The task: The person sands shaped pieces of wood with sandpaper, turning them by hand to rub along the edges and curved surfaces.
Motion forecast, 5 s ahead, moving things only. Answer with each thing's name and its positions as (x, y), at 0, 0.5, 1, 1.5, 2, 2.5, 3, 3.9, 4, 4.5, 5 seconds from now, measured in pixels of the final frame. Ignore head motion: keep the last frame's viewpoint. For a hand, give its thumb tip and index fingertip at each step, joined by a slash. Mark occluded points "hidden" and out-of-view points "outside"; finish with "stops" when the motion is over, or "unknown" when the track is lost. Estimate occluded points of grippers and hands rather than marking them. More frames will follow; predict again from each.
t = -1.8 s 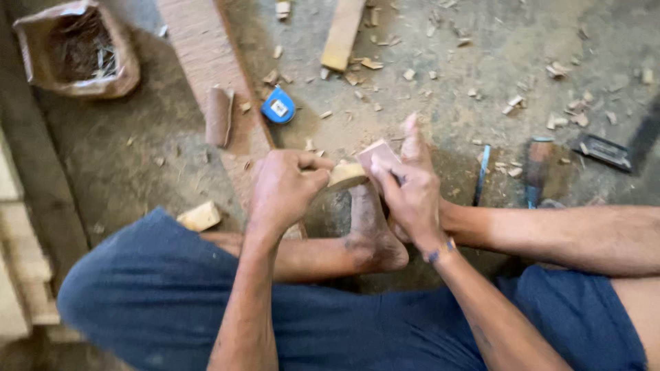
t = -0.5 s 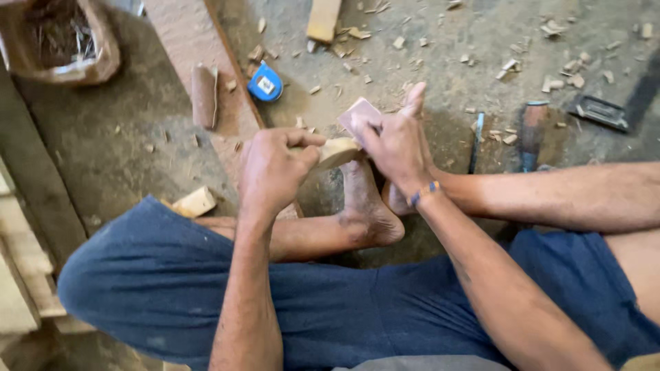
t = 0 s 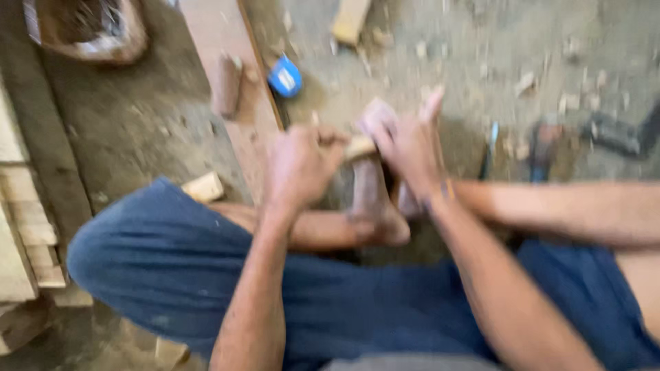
scalloped wooden piece: (357, 147) (362, 158) (365, 153) (360, 156) (363, 154) (368, 161) (373, 157) (447, 156) (462, 157) (436, 168) (379, 156)
folded sandpaper sheet: (378, 117) (393, 139) (399, 137) (390, 126) (383, 122) (399, 142) (397, 115) (466, 170) (473, 172) (475, 189) (448, 175)
left hand: (340, 149)/(342, 142) (347, 154)/(343, 150) (339, 152)/(342, 141) (337, 155)/(339, 144) (342, 152)/(345, 141) (352, 155)/(353, 142) (345, 159)/(347, 148) (340, 237)/(338, 220) (346, 244)/(347, 223) (349, 239)/(347, 192) (292, 233)/(300, 196)
right hand: (370, 124)/(382, 134) (388, 144)/(385, 133) (398, 139)/(399, 154) (391, 131)/(438, 101) (382, 154)/(395, 135) (382, 109)/(388, 94) (397, 107)/(396, 103) (477, 157)/(455, 138) (462, 161)/(460, 141) (519, 142)/(466, 127) (448, 148)/(440, 139)

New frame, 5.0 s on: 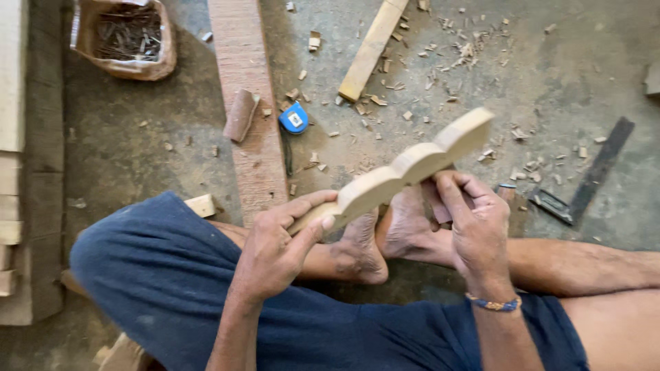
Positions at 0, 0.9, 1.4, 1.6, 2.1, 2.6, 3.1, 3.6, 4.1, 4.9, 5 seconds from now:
scalloped wooden piece: (397, 173) (354, 199) (349, 201) (349, 197) (347, 197) (349, 201) (351, 203) (350, 201) (344, 194) (342, 199) (340, 198)
folded sandpaper sheet: (441, 198) (405, 188) (396, 179) (398, 182) (403, 176) (392, 167) (393, 174) (400, 183) (393, 171) (387, 179) (375, 178)
left hand: (323, 225)/(332, 195) (329, 213)/(322, 196) (329, 213)/(321, 199) (328, 210)/(322, 196) (325, 210)/(317, 198) (330, 216)/(320, 206) (333, 217)/(323, 209) (330, 216)/(323, 207) (322, 208)/(313, 195) (323, 209)/(315, 201) (325, 209)/(316, 200)
right hand: (443, 176)/(435, 171) (399, 191)/(407, 173) (396, 185)/(395, 182) (398, 184)/(399, 185) (399, 184)/(401, 184) (385, 172)/(391, 177) (387, 173)/(391, 182) (383, 163)/(389, 167) (392, 173)/(397, 177) (391, 183)/(388, 180) (374, 183)/(379, 177)

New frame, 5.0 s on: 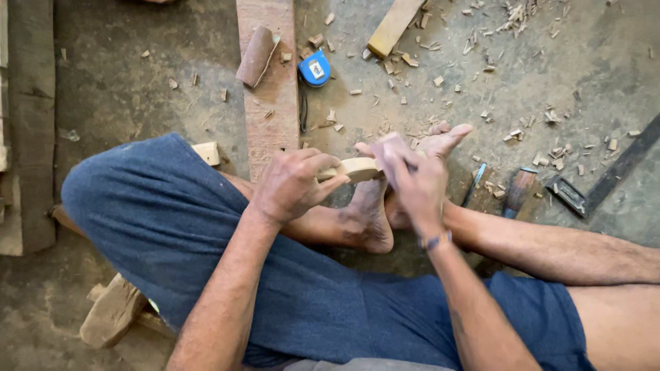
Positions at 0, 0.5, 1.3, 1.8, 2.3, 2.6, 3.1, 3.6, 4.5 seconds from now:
scalloped wooden piece: (361, 169) (364, 164) (364, 173) (365, 174) (374, 172) (378, 168) (368, 165) (372, 165) (366, 166)
folded sandpaper sheet: (394, 153) (391, 158) (389, 169) (385, 171) (455, 159) (417, 151) (424, 151) (431, 137) (426, 141)
left hand: (344, 178)/(335, 168) (342, 180)/(332, 165) (345, 180)/(335, 171) (345, 182)/(333, 175) (342, 177)/(331, 169) (353, 182)/(342, 173) (343, 172)/(331, 163) (344, 165)/(332, 157) (341, 165)/(331, 156)
right hand: (393, 157)/(398, 152) (389, 173)/(385, 161) (409, 169)/(377, 149) (403, 172)/(388, 148) (456, 179)/(459, 148) (412, 152)/(418, 135) (419, 156)/(420, 157) (426, 136)/(429, 144) (424, 143)/(439, 125)

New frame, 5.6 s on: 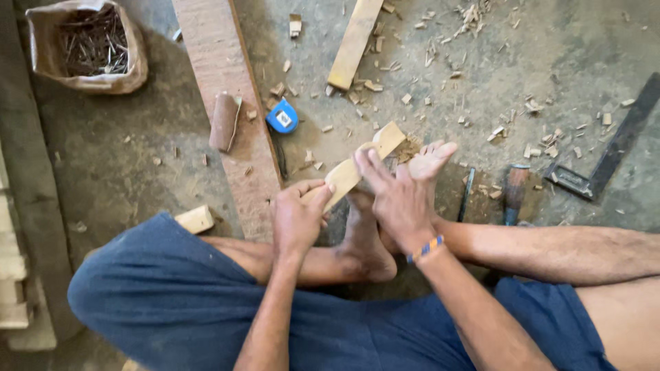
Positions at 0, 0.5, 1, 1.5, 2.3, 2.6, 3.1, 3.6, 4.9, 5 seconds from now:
scalloped wooden piece: (354, 170) (348, 176) (354, 180) (354, 181) (346, 187) (343, 184) (344, 174) (420, 158) (377, 183) (372, 183)
folded sandpaper sheet: (371, 163) (381, 142) (383, 157) (369, 188) hidden hidden hidden (430, 199) (496, 131) (495, 132)
left hand: (331, 186)/(327, 183) (330, 192)/(327, 192) (329, 196)/(332, 201) (329, 194)/(332, 195) (313, 184)/(318, 195) (319, 189)/(309, 184) (316, 181)/(304, 175) (331, 219)/(345, 202) (303, 202)/(305, 191) (311, 203)/(311, 194)
right hand: (379, 185)/(359, 153) (390, 155)/(381, 124) (387, 174)/(385, 155) (371, 208)/(365, 175) (358, 191)/(338, 160) (352, 186)/(335, 153) (368, 160)/(345, 140) (433, 169)/(412, 155) (483, 143)/(490, 120) (494, 147)/(513, 107)

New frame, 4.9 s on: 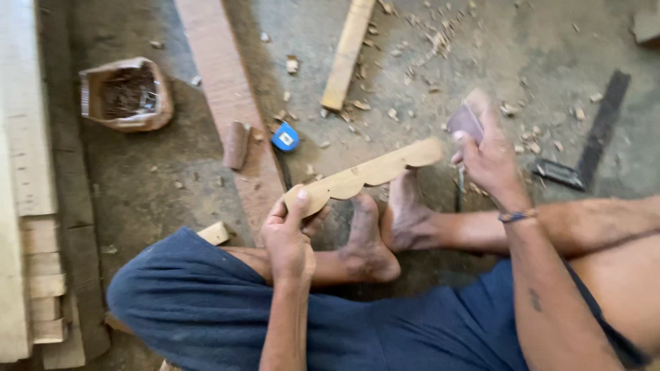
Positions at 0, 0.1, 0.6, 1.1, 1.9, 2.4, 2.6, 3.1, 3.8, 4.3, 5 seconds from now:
scalloped wooden piece: (363, 175) (360, 179) (368, 199) (367, 194) (378, 205) (376, 200) (379, 200) (383, 200) (392, 194) (368, 157) (367, 168)
folded sandpaper sheet: (466, 124) (465, 124) (424, 155) (418, 146) (423, 140) (399, 147) (410, 126) (409, 142) (405, 158) (449, 166) (393, 185)
left hand: (298, 195)/(300, 187) (306, 198)/(307, 192) (353, 214)/(350, 219) (338, 212)/(343, 227) (346, 222)/(359, 239) (373, 230)/(379, 230) (375, 238)/(382, 241) (382, 239)/(379, 239) (380, 240)/(367, 220) (366, 226)/(344, 212) (382, 220)/(347, 184)
right hand: (456, 135)/(461, 115) (467, 138)/(477, 101) (431, 179)/(412, 142) (433, 173)/(410, 139) (440, 169)/(416, 130) (414, 158)/(383, 130) (424, 152)/(397, 121) (431, 173)/(396, 142) (425, 185)/(390, 152) (451, 148)/(449, 123) (371, 183)/(374, 180)

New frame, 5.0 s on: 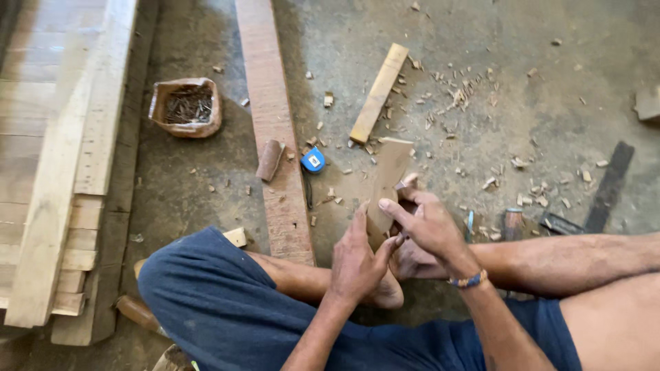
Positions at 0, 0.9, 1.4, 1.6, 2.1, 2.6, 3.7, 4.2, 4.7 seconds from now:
scalloped wooden piece: (385, 193) (338, 220) (304, 189) (303, 168) (312, 115) stops
folded sandpaper sheet: (405, 210) (465, 160) (481, 157) (462, 162) (479, 174) (503, 170) hidden hidden hidden
scalloped wooden piece: hidden hidden hidden hidden hidden hidden (219, 284) (204, 296) (80, 307)
left hand: (393, 237)/(366, 203) (341, 216)/(350, 196) (291, 172)/(308, 177) (312, 168)/(308, 162) (305, 119)/(304, 123) (254, 157)/(257, 148) (242, 300)/(236, 303) (215, 308)/(215, 297) (64, 346)/(96, 302)
right hand: (387, 205)/(389, 204) (460, 158)/(462, 141) (481, 155)/(472, 154) (459, 166)/(458, 153) (473, 176)/(474, 157) (496, 170)/(498, 151) (406, 187)/(402, 171) (306, 219)/(298, 197) (297, 210)/(286, 181)

